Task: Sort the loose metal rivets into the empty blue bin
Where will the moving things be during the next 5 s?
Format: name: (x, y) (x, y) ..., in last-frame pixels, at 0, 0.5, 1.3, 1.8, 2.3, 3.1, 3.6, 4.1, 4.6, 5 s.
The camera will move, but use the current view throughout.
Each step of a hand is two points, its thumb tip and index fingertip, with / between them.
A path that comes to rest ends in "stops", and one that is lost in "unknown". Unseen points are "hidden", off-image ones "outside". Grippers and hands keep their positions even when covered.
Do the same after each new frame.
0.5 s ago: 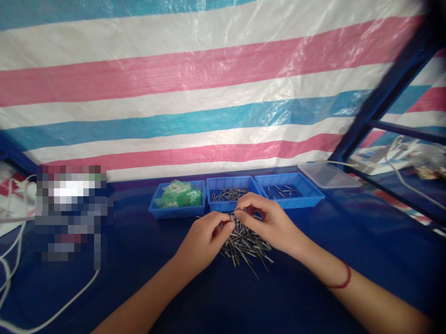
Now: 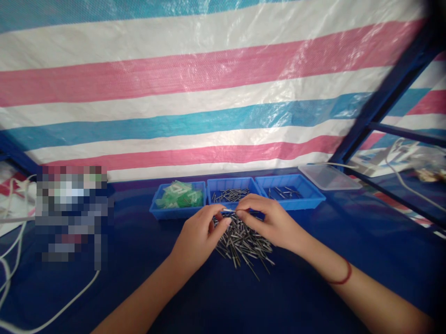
metal rivet: hidden hidden (225, 216) (234, 216) (234, 215) hidden hidden hidden hidden hidden
left hand: (226, 220)/(227, 214) (224, 228)/(224, 228) (219, 217)/(219, 222) (229, 221)/(234, 229) (229, 221)/(230, 224) (218, 225)/(223, 221) (221, 222)/(223, 225) (230, 220)/(231, 222) (230, 222)/(231, 222) (226, 219)/(227, 216)
right hand: (243, 211)/(240, 217) (275, 184)/(277, 187) (238, 223)/(236, 218) (239, 217)/(240, 221) (241, 217)/(237, 220) (269, 187)/(271, 182) (240, 223)/(234, 216) (236, 216)/(235, 217) (238, 215)/(235, 217) (242, 211)/(238, 217)

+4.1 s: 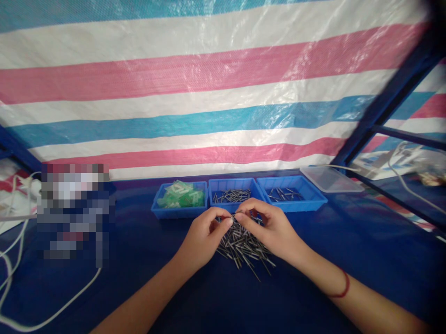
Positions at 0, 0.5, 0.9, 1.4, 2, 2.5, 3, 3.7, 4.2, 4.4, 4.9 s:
metal rivet: hidden hidden hidden hidden (231, 214) (236, 215) (245, 198) hidden hidden hidden hidden
left hand: (232, 221)/(232, 222) (231, 222)/(232, 223) (228, 219)/(228, 217) (234, 235)/(237, 229) (225, 216)/(228, 217) (233, 223)/(235, 221) (231, 226)/(230, 207) (232, 235)/(232, 235) (230, 224)/(232, 224) (231, 224)/(232, 226) (228, 220)/(229, 220)
right hand: (238, 216)/(237, 218) (240, 216)/(237, 217) (244, 212)/(240, 217) (273, 186)/(273, 187) (237, 218)/(238, 220) (240, 217)/(238, 219) (253, 204)/(251, 207) (257, 198)/(261, 205) (237, 222)/(234, 226) (240, 217)/(237, 220) (233, 227)/(232, 233)

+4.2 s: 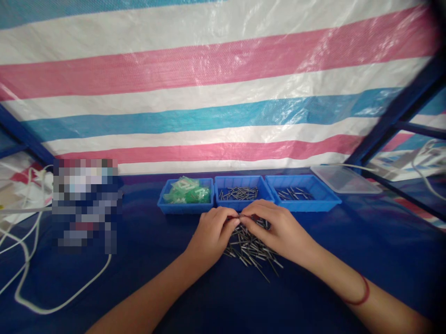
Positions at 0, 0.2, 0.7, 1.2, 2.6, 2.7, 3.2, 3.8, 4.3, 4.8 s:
pile of metal rivets: (252, 243) (252, 243) (252, 243) (252, 243) (254, 237) (254, 235) (247, 235) (248, 239) stops
left hand: (237, 222)/(239, 221) (239, 221)/(239, 223) (236, 217)/(237, 217) (237, 215)/(238, 215) (261, 262)/(255, 227) (257, 254)/(255, 228) (243, 231)/(247, 231) (241, 229)/(246, 227) (239, 224)/(245, 219) (240, 224)/(242, 220)
right hand: (245, 220)/(241, 223) (248, 214)/(245, 218) (241, 224)/(239, 231) (242, 222)/(240, 232) (269, 248)/(263, 231) (267, 249)/(260, 235) (257, 230)/(254, 236) (254, 225)/(247, 229) (247, 224)/(242, 224) (247, 214)/(245, 217)

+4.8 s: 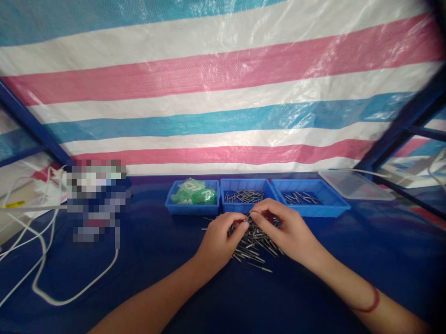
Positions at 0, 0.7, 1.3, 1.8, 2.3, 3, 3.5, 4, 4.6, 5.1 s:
metal rivet: (248, 216) (246, 215) (250, 205) hidden hidden hidden hidden hidden hidden hidden
metal rivet: hidden hidden hidden hidden hidden (250, 228) (250, 224) (272, 201) hidden hidden
left hand: (246, 226)/(248, 222) (246, 226)/(246, 226) (245, 224)/(244, 217) (255, 244)/(257, 238) (247, 231)/(249, 233) (248, 227)/(249, 227) (247, 226)/(250, 226) (244, 227)/(247, 218) (251, 239)/(256, 235) (244, 223)/(251, 222)
right hand: (253, 216)/(251, 219) (251, 216)/(248, 218) (264, 208)/(259, 212) (284, 189)/(287, 188) (256, 230)/(250, 228) (250, 234)/(251, 242) (252, 231)/(252, 235) (282, 203)/(281, 207) (271, 215)/(269, 214) (258, 230)/(254, 231)

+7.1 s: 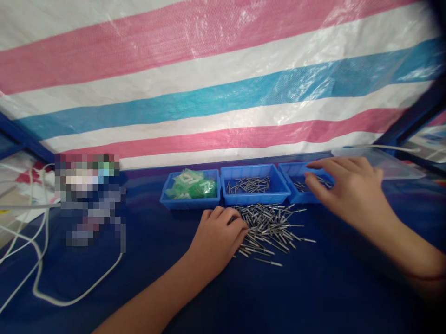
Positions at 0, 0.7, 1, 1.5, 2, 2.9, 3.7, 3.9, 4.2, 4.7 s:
pile of metal rivets: (262, 228) (262, 228) (262, 228) (262, 228) (262, 228) (257, 229) (259, 234) (269, 236) stops
metal rivet: hidden (259, 224) (262, 223) (261, 222) (301, 165) hidden hidden hidden hidden hidden
left hand: (247, 231)/(247, 231) (252, 227)/(254, 227) (256, 229)/(257, 230) (253, 226)/(254, 227) (245, 224)/(246, 216) (233, 250)/(235, 222) (245, 226)/(250, 224) (247, 226)/(253, 224) (252, 230)/(257, 230) (254, 231)/(257, 231)
right hand: (310, 176)/(307, 171) (269, 228)/(266, 228) (270, 224)/(267, 226) (271, 224)/(265, 225) (312, 175)/(307, 176) (282, 248)/(272, 218) (268, 234)/(262, 226) (263, 232)/(257, 233) (268, 224)/(264, 227) (266, 224)/(263, 225)

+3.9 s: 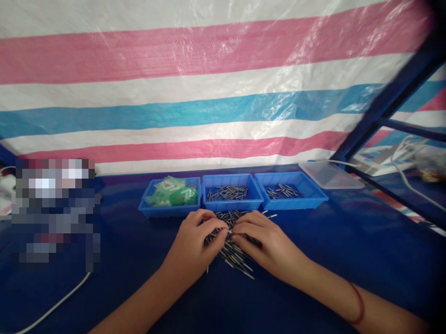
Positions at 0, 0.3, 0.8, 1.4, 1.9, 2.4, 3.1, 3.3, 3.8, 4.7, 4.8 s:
metal rivet: (230, 231) (233, 231) (233, 231) (242, 212) hidden hidden hidden hidden hidden hidden hidden
metal rivet: hidden hidden hidden hidden hidden hidden (236, 230) (235, 231) (237, 230) (278, 172) (277, 177)
left hand: (223, 233)/(229, 231) (227, 237)/(232, 237) (229, 238)/(232, 237) (228, 236)/(231, 223) (225, 239)/(228, 226) (223, 239)/(228, 235) (230, 236)/(233, 238) (230, 236)/(234, 238) (230, 236)/(232, 236) (204, 214)/(207, 211) (199, 215)/(203, 210)
right hand: (237, 239)/(232, 239) (241, 231)/(237, 233) (240, 231)/(237, 232) (253, 215)/(248, 217) (269, 200)/(267, 203) (245, 237)/(246, 235) (243, 233)/(243, 233) (242, 233)/(244, 236) (243, 231)/(241, 234) (283, 183)/(280, 187) (284, 182)/(283, 181)

